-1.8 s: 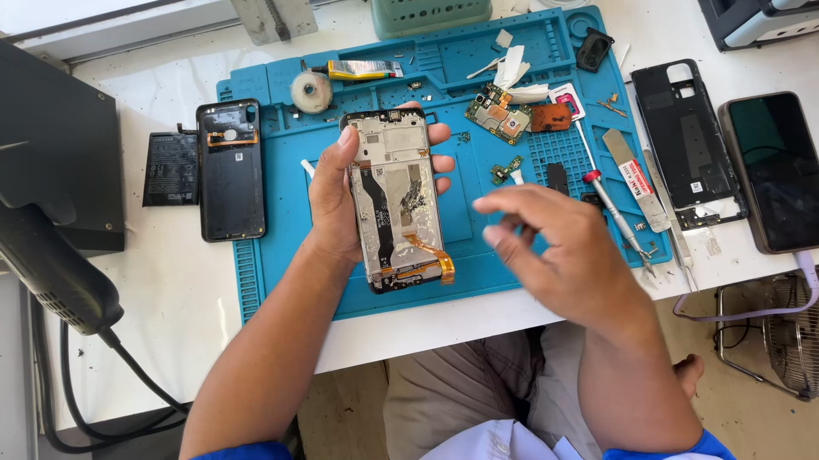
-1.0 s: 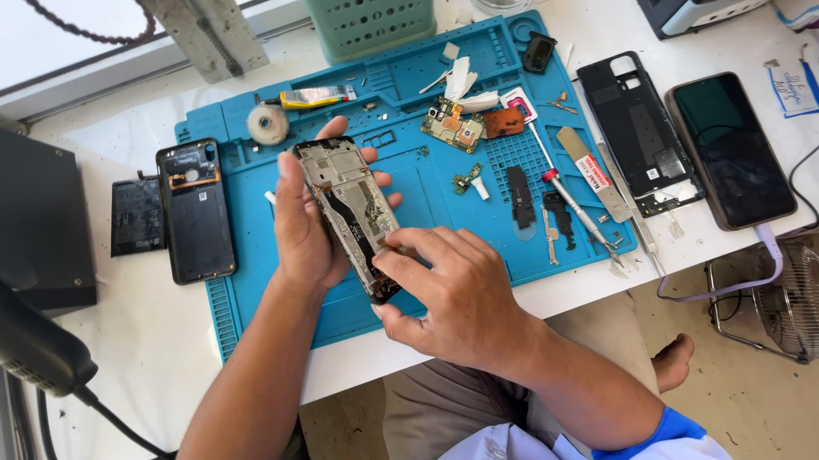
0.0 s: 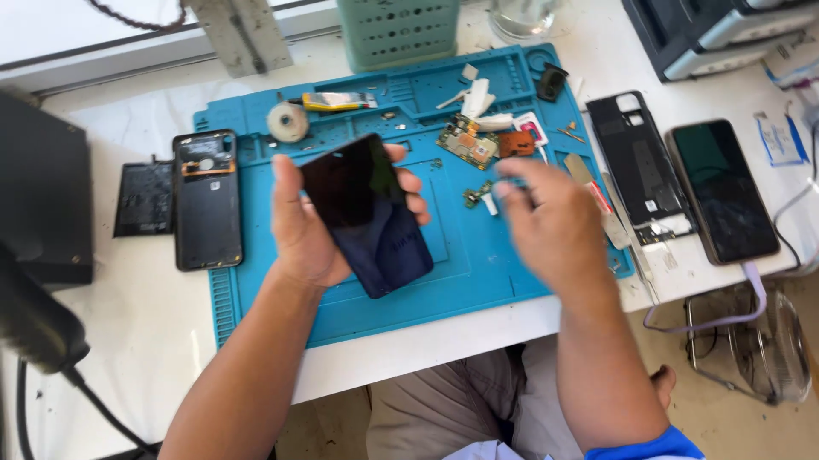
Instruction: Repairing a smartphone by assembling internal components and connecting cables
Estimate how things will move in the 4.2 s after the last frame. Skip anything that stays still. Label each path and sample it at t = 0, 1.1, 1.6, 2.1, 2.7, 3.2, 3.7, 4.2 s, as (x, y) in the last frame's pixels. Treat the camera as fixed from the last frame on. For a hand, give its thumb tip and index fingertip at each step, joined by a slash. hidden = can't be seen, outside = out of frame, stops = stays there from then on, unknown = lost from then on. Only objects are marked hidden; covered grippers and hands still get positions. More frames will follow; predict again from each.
smartphone screen and frame assembly: (366, 215) (372, 244) (370, 252) (376, 245) (390, 247) (391, 248) (393, 251) (382, 264)
orange-handled pry blade: (514, 144) (514, 146) (518, 147) (549, 151) (473, 204) (461, 202) (445, 206) (473, 218)
left hand: (278, 160)/(401, 157) (295, 156)/(422, 175) (291, 155)/(415, 185) (313, 166)/(428, 189) (332, 193)/(447, 202) (331, 201)/(451, 220) (336, 216)/(452, 237) (339, 192)/(447, 234)
right hand: (504, 187)/(499, 167) (517, 161)/(517, 120) (516, 163)/(521, 139) (552, 168)/(553, 162) (494, 212)/(488, 199) (483, 205)/(470, 198) (489, 218)/(447, 204) (493, 239)/(470, 203)

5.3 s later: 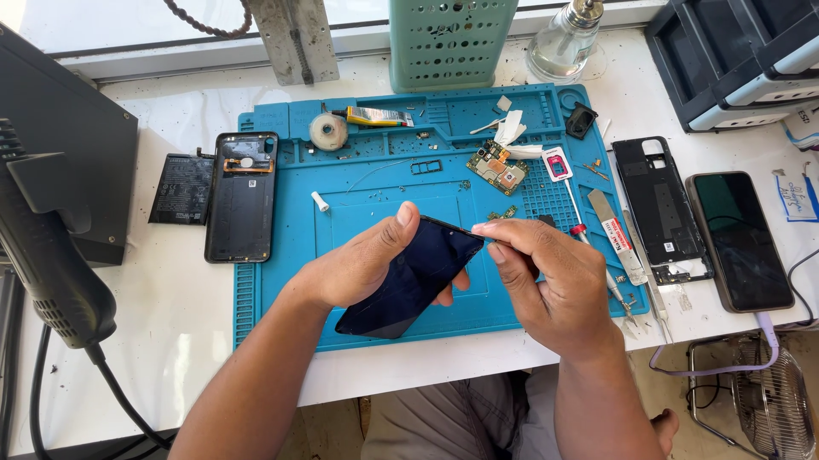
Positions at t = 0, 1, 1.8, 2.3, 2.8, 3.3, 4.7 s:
left hand: (410, 206)/(465, 278) (445, 282)/(456, 286) (442, 286)/(456, 286) (445, 287)/(454, 287) (448, 294)/(462, 290) stops
right hand: (493, 249)/(481, 230) (485, 240)/(468, 226) (484, 236)/(468, 225) (484, 233)/(465, 223) (488, 241)/(473, 229) (495, 250)/(481, 239) (494, 246)/(473, 237)

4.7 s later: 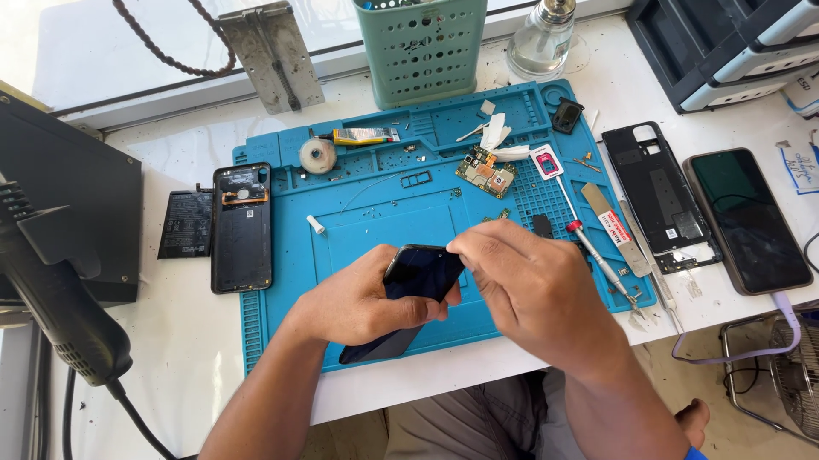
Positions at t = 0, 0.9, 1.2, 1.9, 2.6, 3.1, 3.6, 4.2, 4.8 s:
smartphone screen and frame assembly: (412, 287) (430, 295) (435, 302) (465, 253) (471, 254) (474, 252) (475, 254) (477, 258) (480, 262)
orange-handled pry blade: hidden (486, 276) (498, 286) (520, 237) (552, 266) (559, 263) (520, 255) (560, 254) (567, 256)
left hand: (437, 310)/(452, 305) (439, 329)/(467, 325) (443, 337)/(469, 334) (503, 269)/(461, 192) (526, 288)/(480, 252) (523, 255)/(482, 252) (512, 254)/(472, 259) (528, 268)/(489, 257) (532, 274)/(492, 264)
right hand: (472, 254)/(452, 246) (484, 282)/(469, 277) (490, 295)/(476, 289) (526, 240)/(509, 231) (541, 271)/(548, 264) (538, 268)/(542, 255) (541, 273)/(535, 256) (540, 265)/(542, 257) (543, 266)/(544, 259)

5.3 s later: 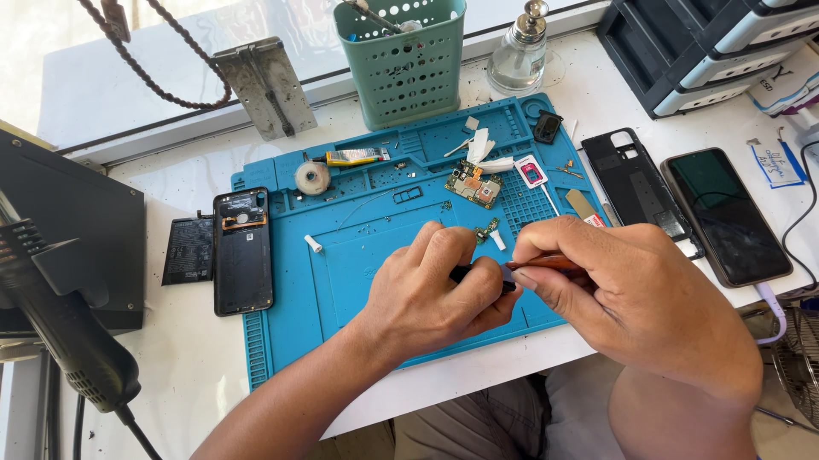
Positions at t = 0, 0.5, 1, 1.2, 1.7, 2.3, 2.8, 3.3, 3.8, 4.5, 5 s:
orange-handled pry blade: (545, 263) (539, 271) (536, 272) (537, 269) (516, 270) (541, 260) (522, 269) (536, 268) (518, 253) (510, 266) (544, 265)
left hand: (516, 279)/(480, 277) (520, 288)/(478, 281) (521, 293)/(478, 289) (523, 293)/(480, 286) (509, 266)/(473, 273) (521, 281)/(479, 279) (520, 280)/(481, 276) (520, 283)/(483, 278) (498, 271)/(459, 255) (488, 265)/(449, 253) (501, 275)/(454, 261)
right hand: (528, 276)/(526, 268) (527, 282)/(528, 274) (524, 287)/(522, 274) (523, 286)/(523, 273) (526, 275)/(523, 271) (522, 278)/(522, 271) (532, 279)/(526, 276) (530, 283)/(533, 288) (515, 266)/(500, 246) (508, 273)/(496, 250) (552, 272)/(533, 245)

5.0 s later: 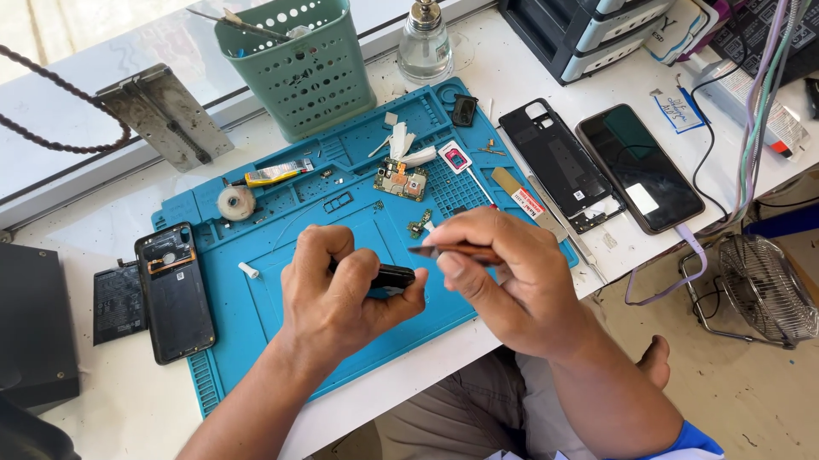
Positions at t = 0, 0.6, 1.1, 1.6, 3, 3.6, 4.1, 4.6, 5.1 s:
smartphone screen and frame assembly: (381, 275) (390, 281) (396, 301) (400, 298) (385, 292) stops
orange-handled pry blade: (461, 252) (466, 187) (467, 173) stops
thin round-tipped opening pick: hidden (462, 263) (462, 263) (471, 258) (462, 243) (496, 241) (482, 248) (464, 242) (458, 243)
left hand: (420, 270)/(368, 267) (421, 274)/(373, 276) (431, 298)/(385, 304) (428, 292)/(381, 300) (431, 287)/(374, 297) (430, 292)/(365, 298) (426, 289)/(371, 287) stops
right hand: (449, 263)/(430, 239) (463, 194)/(467, 176) (493, 176)/(497, 160) (473, 256)/(488, 253) (470, 258)/(479, 264) (490, 253)/(510, 260) (498, 251)/(501, 251) (485, 248)/(492, 252) (479, 248)/(481, 245)

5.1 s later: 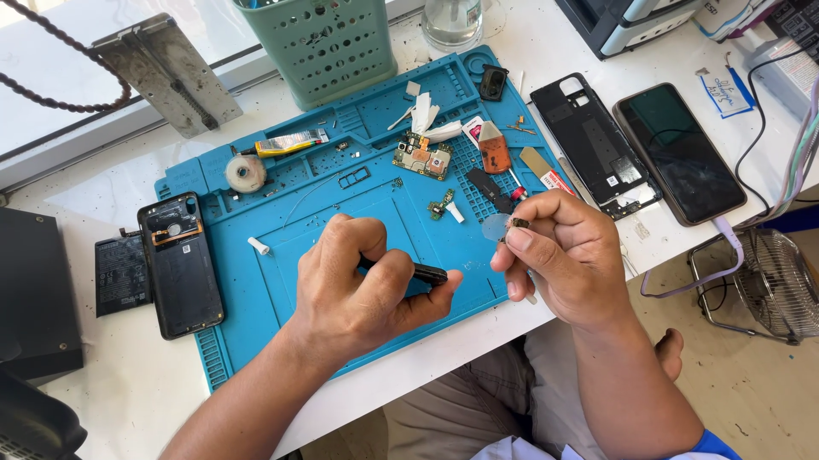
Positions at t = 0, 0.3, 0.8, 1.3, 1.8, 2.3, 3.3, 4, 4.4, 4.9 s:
smartphone screen and frame assembly: (413, 272) (414, 280) (418, 272) (403, 258) (377, 251) (372, 259) (388, 262) (387, 274) stops
thin round-tipped opening pick: (504, 227) (489, 242) (472, 259) (417, 294) (389, 280) (421, 303) (452, 272) (503, 221) (473, 247) (456, 264)
left hand: (454, 271)/(395, 267) (452, 283)/(397, 274) (454, 278)/(403, 266) (429, 253)/(389, 254) (396, 240)/(379, 262) (394, 256)/(384, 268) (429, 264)/(396, 270) (415, 287)/(409, 285) (414, 268)/(406, 279) (431, 283)/(403, 275)
right hand: (514, 233)/(515, 229) (512, 240)/(507, 229) (507, 243)/(505, 227) (507, 265)/(503, 247) (487, 250)/(491, 229) (519, 267)/(515, 251) (530, 232)/(547, 227) (577, 206)/(575, 188) (562, 215)/(557, 203) (528, 247)/(546, 224)

